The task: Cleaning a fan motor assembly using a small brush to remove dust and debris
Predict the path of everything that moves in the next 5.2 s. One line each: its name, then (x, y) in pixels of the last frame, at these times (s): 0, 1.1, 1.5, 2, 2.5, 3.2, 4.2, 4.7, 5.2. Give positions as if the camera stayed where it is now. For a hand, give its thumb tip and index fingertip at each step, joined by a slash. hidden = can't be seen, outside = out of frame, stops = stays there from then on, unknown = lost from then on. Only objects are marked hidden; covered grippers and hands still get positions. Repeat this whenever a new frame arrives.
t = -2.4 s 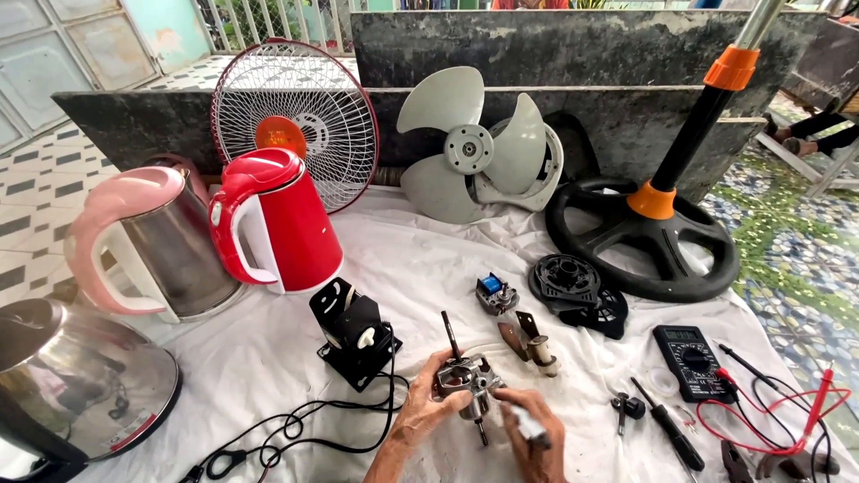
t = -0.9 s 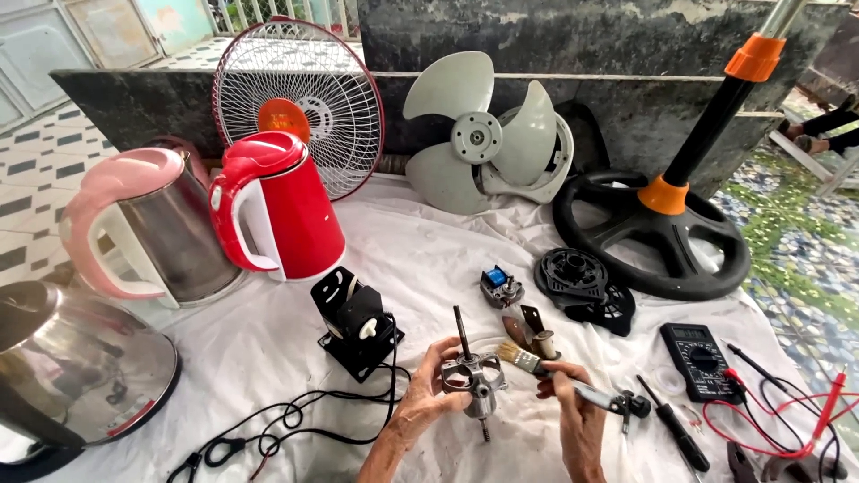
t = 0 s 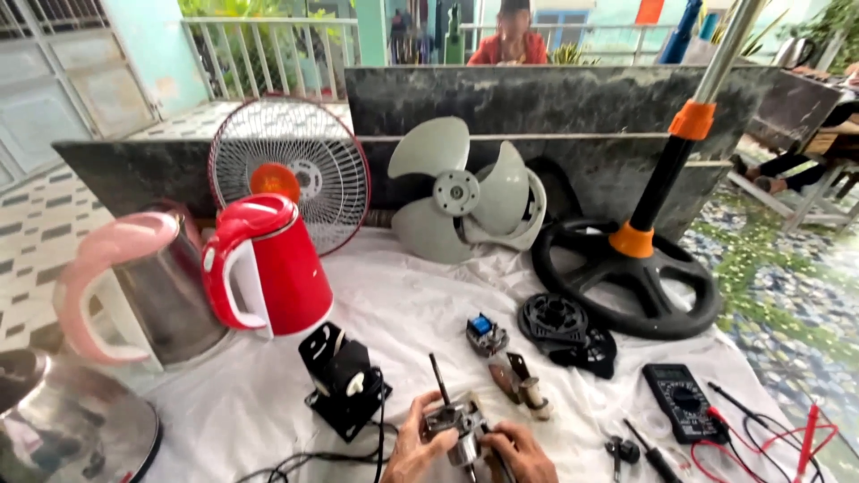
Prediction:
right hand: (489, 455)/(482, 439) (486, 459)/(478, 440) (481, 457)/(477, 442) (487, 457)/(479, 440) (479, 460)/(477, 441) (485, 454)/(478, 439) (477, 462)/(478, 440) stops

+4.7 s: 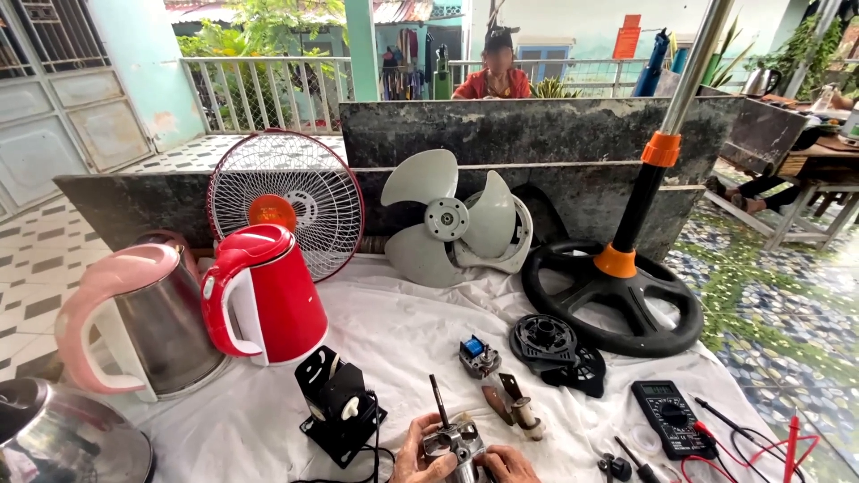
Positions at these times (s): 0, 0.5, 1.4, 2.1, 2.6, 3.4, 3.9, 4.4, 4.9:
metal fan motor assembly with shaft: (452, 448) (452, 448) (437, 432) (439, 432) (444, 433) (436, 439) stops
left hand: (453, 449)/(442, 417) (453, 453)/(441, 417) (428, 433)/(415, 410) (430, 441)/(425, 410) (437, 445)/(431, 410) (414, 425)/(420, 408) (437, 441)/(425, 413) (432, 437)/(420, 415) (433, 444)/(424, 421)

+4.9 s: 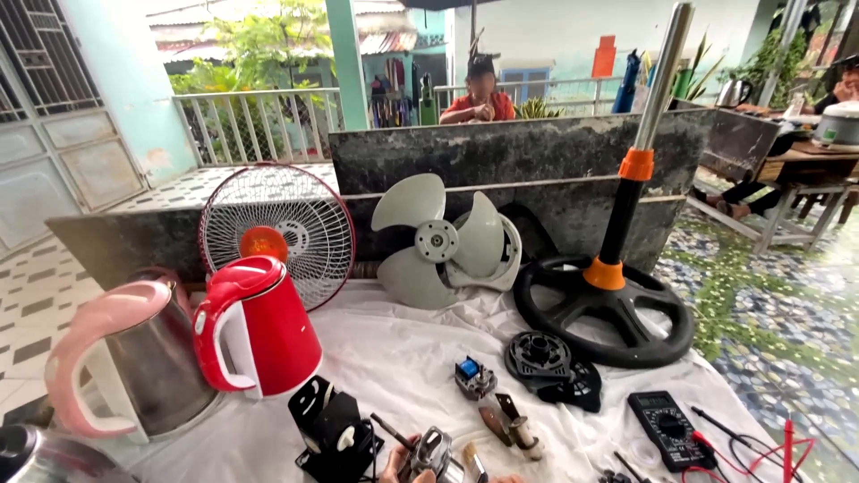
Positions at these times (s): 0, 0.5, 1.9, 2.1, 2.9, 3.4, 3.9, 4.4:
small paintbrush with grey and black handle: (481, 472) (489, 468) (501, 475) (504, 475) outside outside outside (502, 480)
left hand: (431, 463)/(420, 439) (428, 457)/(418, 434) (445, 475)/(428, 435) (444, 478)/(428, 435) (425, 466)/(424, 435) (416, 461)/(420, 434) (417, 462)/(421, 435) (433, 466)/(421, 433)
right hand: (471, 481)/(473, 477) outside/(475, 479) (501, 469)/(487, 467) (500, 470)/(488, 466) outside/(465, 480) outside outside (515, 464)/(490, 473)

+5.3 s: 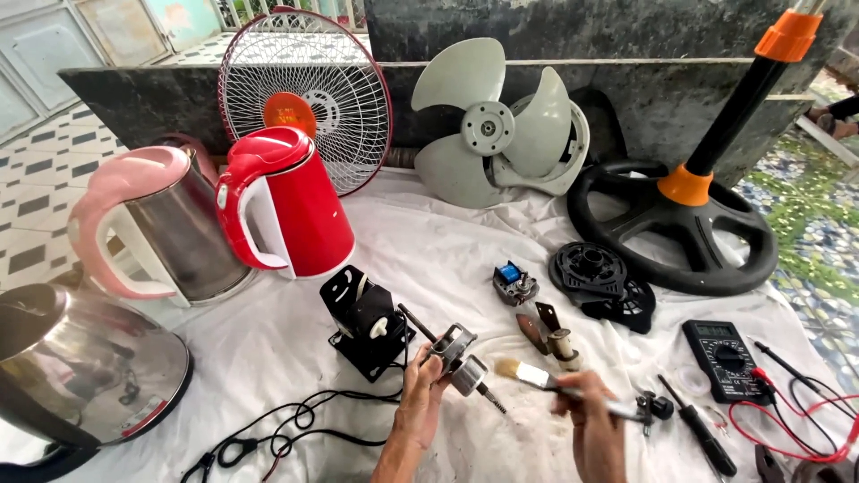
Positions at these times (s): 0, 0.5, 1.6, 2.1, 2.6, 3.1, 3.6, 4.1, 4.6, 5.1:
metal fan motor assembly with shaft: (455, 358) (458, 359) (458, 359) (458, 360) (464, 364) (475, 375) (495, 379) (496, 380) (483, 379) (464, 363)
small paintbrush with grey and black handle: (566, 389) (558, 386) (522, 395) (517, 396) (512, 408) (512, 408) (512, 408) (512, 408) (512, 408) (516, 401)
left hand: (435, 359)/(435, 341) (434, 353)/(457, 348) (417, 359)/(434, 345) (420, 357)/(446, 347) (440, 360)/(442, 345) (460, 387)/(472, 347) (474, 400)/(485, 340) (492, 398)/(491, 348) (474, 381)/(485, 354) (452, 364)/(443, 344)
right hand: (578, 382)/(556, 391) (554, 379)/(542, 375) (516, 404)/(509, 385) (527, 414)/(504, 382) (531, 392)/(518, 391) (510, 404)/(494, 399) (508, 402)/(492, 385) (497, 412)/(520, 379) (491, 424)/(505, 376) (505, 426)/(516, 385)

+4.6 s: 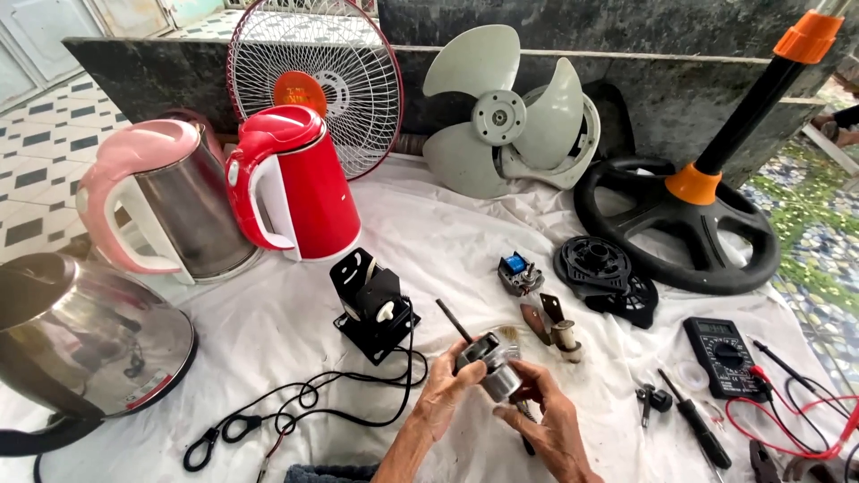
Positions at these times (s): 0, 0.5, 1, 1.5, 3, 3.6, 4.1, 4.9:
metal fan motor assembly with shaft: (489, 365) (469, 349) (472, 355) (477, 359) (487, 366) (498, 369) (498, 369) (489, 363)
small paintbrush with grey and black handle: (518, 396) (521, 388) (541, 348) (537, 343) (527, 363) (530, 358) (532, 357) (565, 351)
left hand: (482, 365)/(491, 341) (459, 349)/(448, 330) (474, 356)/(469, 330) (482, 367)/(472, 332) (502, 391)/(482, 338) (509, 398)/(493, 337) (508, 399)/(492, 335) (499, 387)/(487, 333)
right hand: (495, 409)/(510, 363) (506, 412)/(518, 373) (556, 371)/(555, 344) (544, 375)/(539, 345) (530, 382)/(528, 359) (529, 381)/(528, 358) (532, 378)/(530, 355) (584, 364)/(577, 356)

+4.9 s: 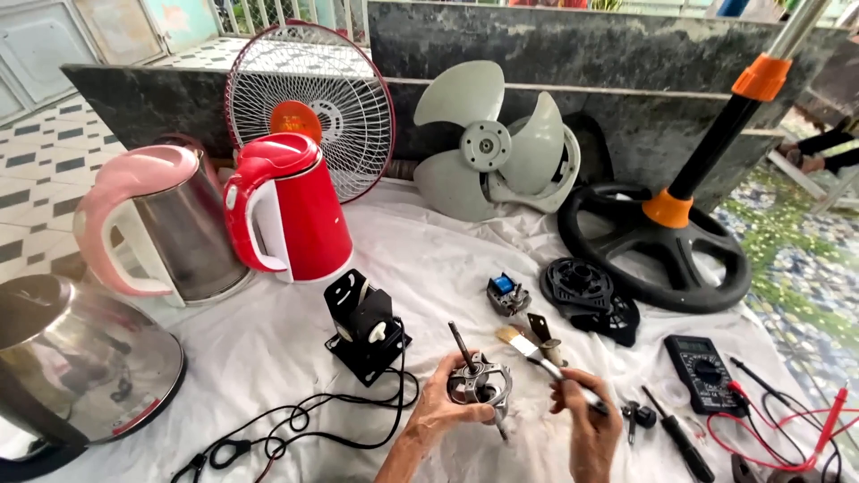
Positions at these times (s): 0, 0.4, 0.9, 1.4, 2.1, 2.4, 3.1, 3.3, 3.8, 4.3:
metal fan motor assembly with shaft: (479, 384) (478, 388) (483, 392) (485, 397) (485, 398) (487, 399) (492, 406) (493, 405) (478, 392) (475, 390)
small paintbrush with grey and black handle: (552, 369) (542, 378) (566, 355) (568, 373) (575, 382) (582, 392) (602, 408) (599, 389) (581, 388) (572, 386)
left hand: (489, 407)/(477, 353) (491, 411)/(477, 360) (494, 422)/(479, 356) (494, 429)/(488, 361) (494, 428)/(489, 362) (495, 431)/(490, 363) (493, 445)/(497, 365) (492, 445)/(498, 365) (486, 414)/(474, 363) (485, 405)/(470, 365)
right hand: (570, 382)/(564, 375) (567, 374)/(553, 381) (590, 360)/(584, 357) (592, 363)/(580, 370) (602, 372)/(588, 380) (608, 381)/(590, 393) (634, 385)/(618, 400) (634, 381)/(612, 391) (615, 374)/(599, 387) (605, 369)/(592, 382)

